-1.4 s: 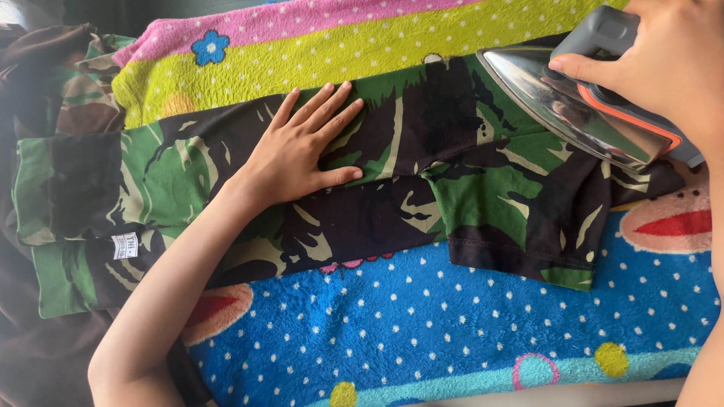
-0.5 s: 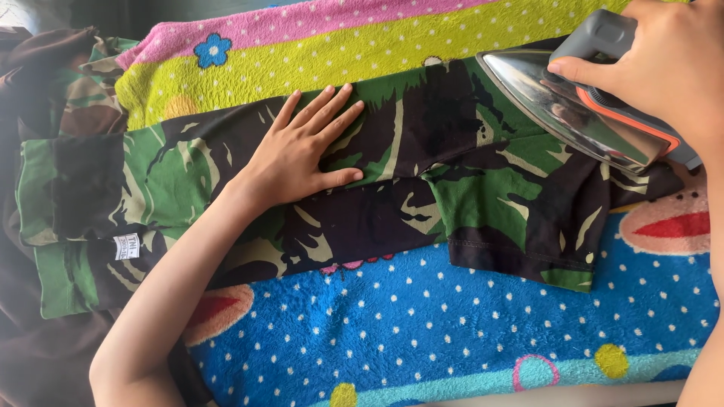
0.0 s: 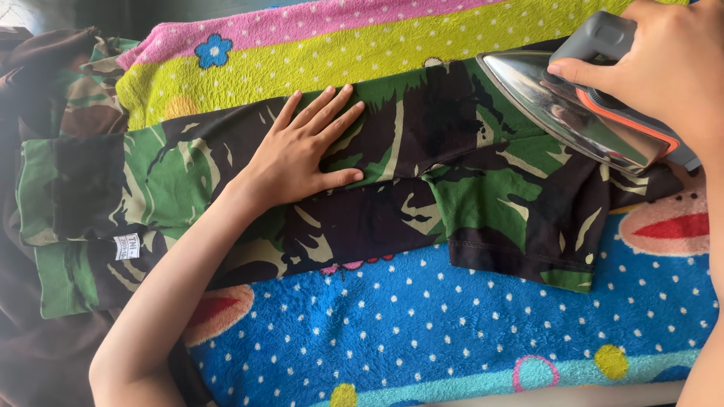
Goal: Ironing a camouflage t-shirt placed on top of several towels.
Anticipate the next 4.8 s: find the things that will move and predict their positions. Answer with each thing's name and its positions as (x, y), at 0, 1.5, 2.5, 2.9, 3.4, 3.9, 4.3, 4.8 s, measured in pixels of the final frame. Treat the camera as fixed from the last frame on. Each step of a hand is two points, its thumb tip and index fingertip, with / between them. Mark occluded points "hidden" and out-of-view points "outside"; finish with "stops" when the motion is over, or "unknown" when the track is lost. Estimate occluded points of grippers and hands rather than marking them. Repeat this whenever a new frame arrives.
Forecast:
grey and orange clothes iron: (587, 105) (585, 105) (547, 120) (459, 115) (387, 127) (367, 120) (365, 124) (295, 126)
green camouflage t-shirt: (368, 179) (368, 179) (368, 179) (368, 179) (357, 186) (354, 186) (356, 183) (362, 179)
left hand: (362, 178)/(360, 101) (362, 179)/(359, 102) (347, 183)/(345, 105) (286, 187)/(274, 113) (207, 128)/(192, 103) (167, 118)/(156, 121) (157, 117)/(138, 125) (136, 104)/(119, 125)
right hand: (574, 76)/(640, 51) (574, 76)/(632, 53) (525, 115)/(560, 67) (432, 116)/(460, 69) (360, 141)/(381, 89) (334, 123)/(363, 67) (330, 135)/(353, 82) (254, 127)/(288, 73)

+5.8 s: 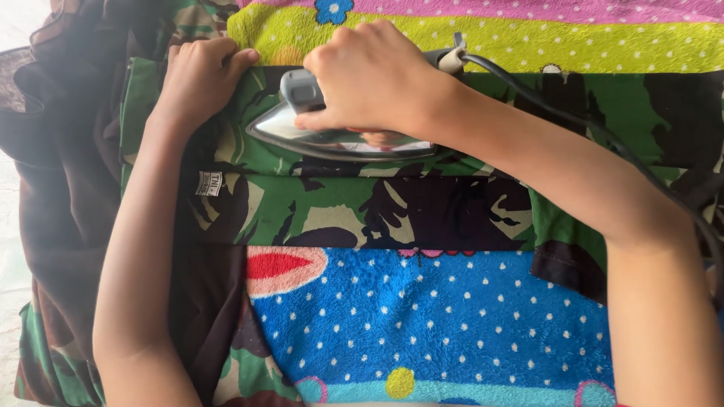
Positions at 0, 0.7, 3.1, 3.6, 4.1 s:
grey and orange clothes iron: (342, 124) (433, 98) hidden hidden hidden
left hand: (252, 54)/(227, 72) (256, 62)/(229, 78) (389, 150)/(400, 95) (391, 152)/(401, 97) (395, 162)/(401, 100)
right hand: (307, 126)/(341, 85) (399, 98)/(425, 61) unknown

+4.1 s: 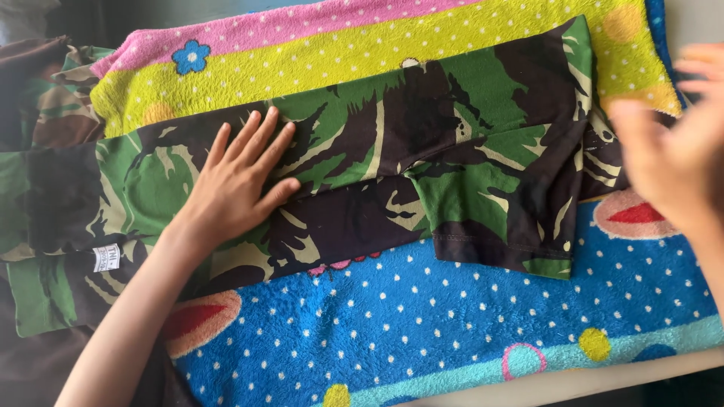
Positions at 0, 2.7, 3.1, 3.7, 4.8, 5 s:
green camouflage t-shirt: (346, 180) hidden (449, 137) stops
left hand: (298, 184)/(288, 124) (322, 264)/(309, 210) (258, 214)/(223, 158) (248, 268)/(220, 154) (300, 284)/(301, 188) (298, 254)/(301, 188)

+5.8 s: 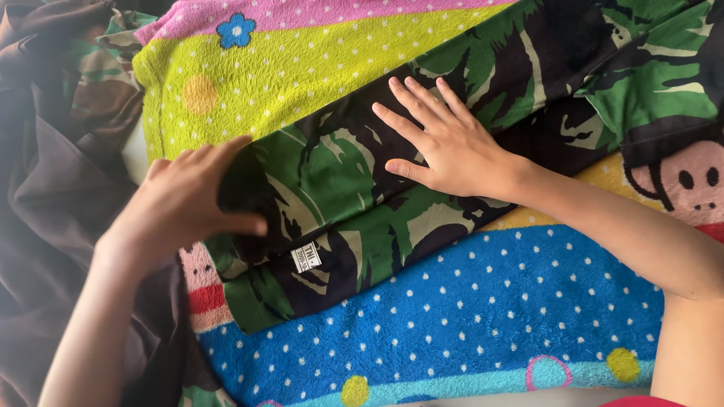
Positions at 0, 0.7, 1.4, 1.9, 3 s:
left hand: (269, 223)/(240, 136) (227, 196)/(209, 148) (334, 228)/(344, 165) (333, 232)/(347, 171) (337, 225)/(366, 189)
right hand: (389, 169)/(376, 104) (388, 169)/(375, 104) (377, 185)/(362, 118) (426, 175)/(423, 95) (435, 173)/(430, 105)

